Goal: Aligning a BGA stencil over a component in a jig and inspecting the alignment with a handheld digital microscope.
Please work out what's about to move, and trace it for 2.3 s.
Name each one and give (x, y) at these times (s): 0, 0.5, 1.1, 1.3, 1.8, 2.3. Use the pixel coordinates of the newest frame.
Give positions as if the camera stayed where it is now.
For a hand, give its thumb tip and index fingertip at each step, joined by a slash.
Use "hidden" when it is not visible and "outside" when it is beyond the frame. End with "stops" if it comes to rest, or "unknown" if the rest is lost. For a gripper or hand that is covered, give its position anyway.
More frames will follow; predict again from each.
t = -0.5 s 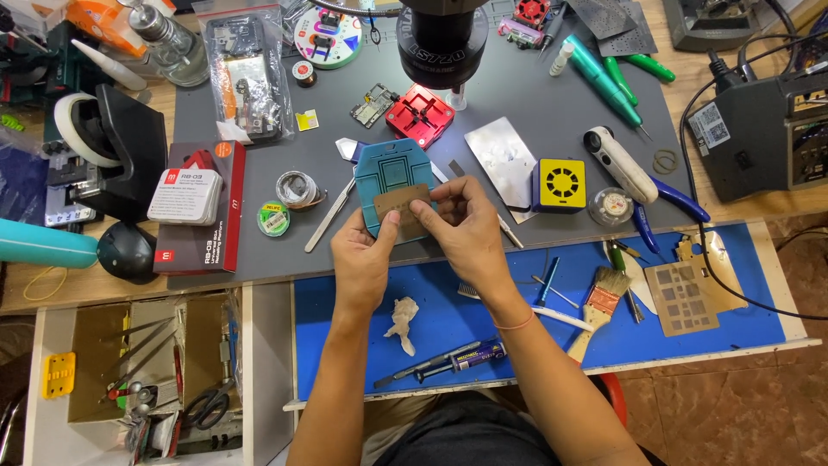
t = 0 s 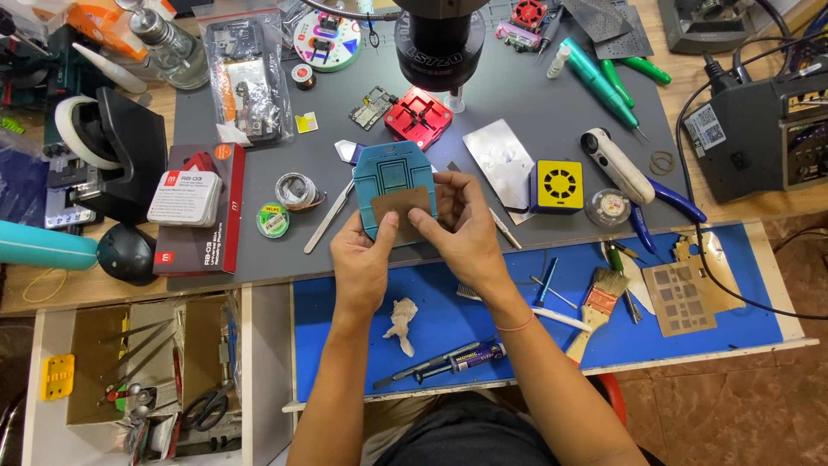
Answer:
teal reballing jig: (395, 189) (397, 197) (413, 190) (411, 193) (412, 200) (412, 201)
left hand: (394, 213)/(394, 195) (398, 215)/(396, 199) (378, 215)/(376, 186) (371, 213)/(373, 186) (383, 211)/(381, 187) (383, 211)/(380, 187)
right hand: (408, 210)/(433, 177) (401, 216)/(421, 180) (426, 208)/(453, 170) (428, 206)/(451, 166) (414, 203)/(449, 171) (418, 206)/(449, 168)

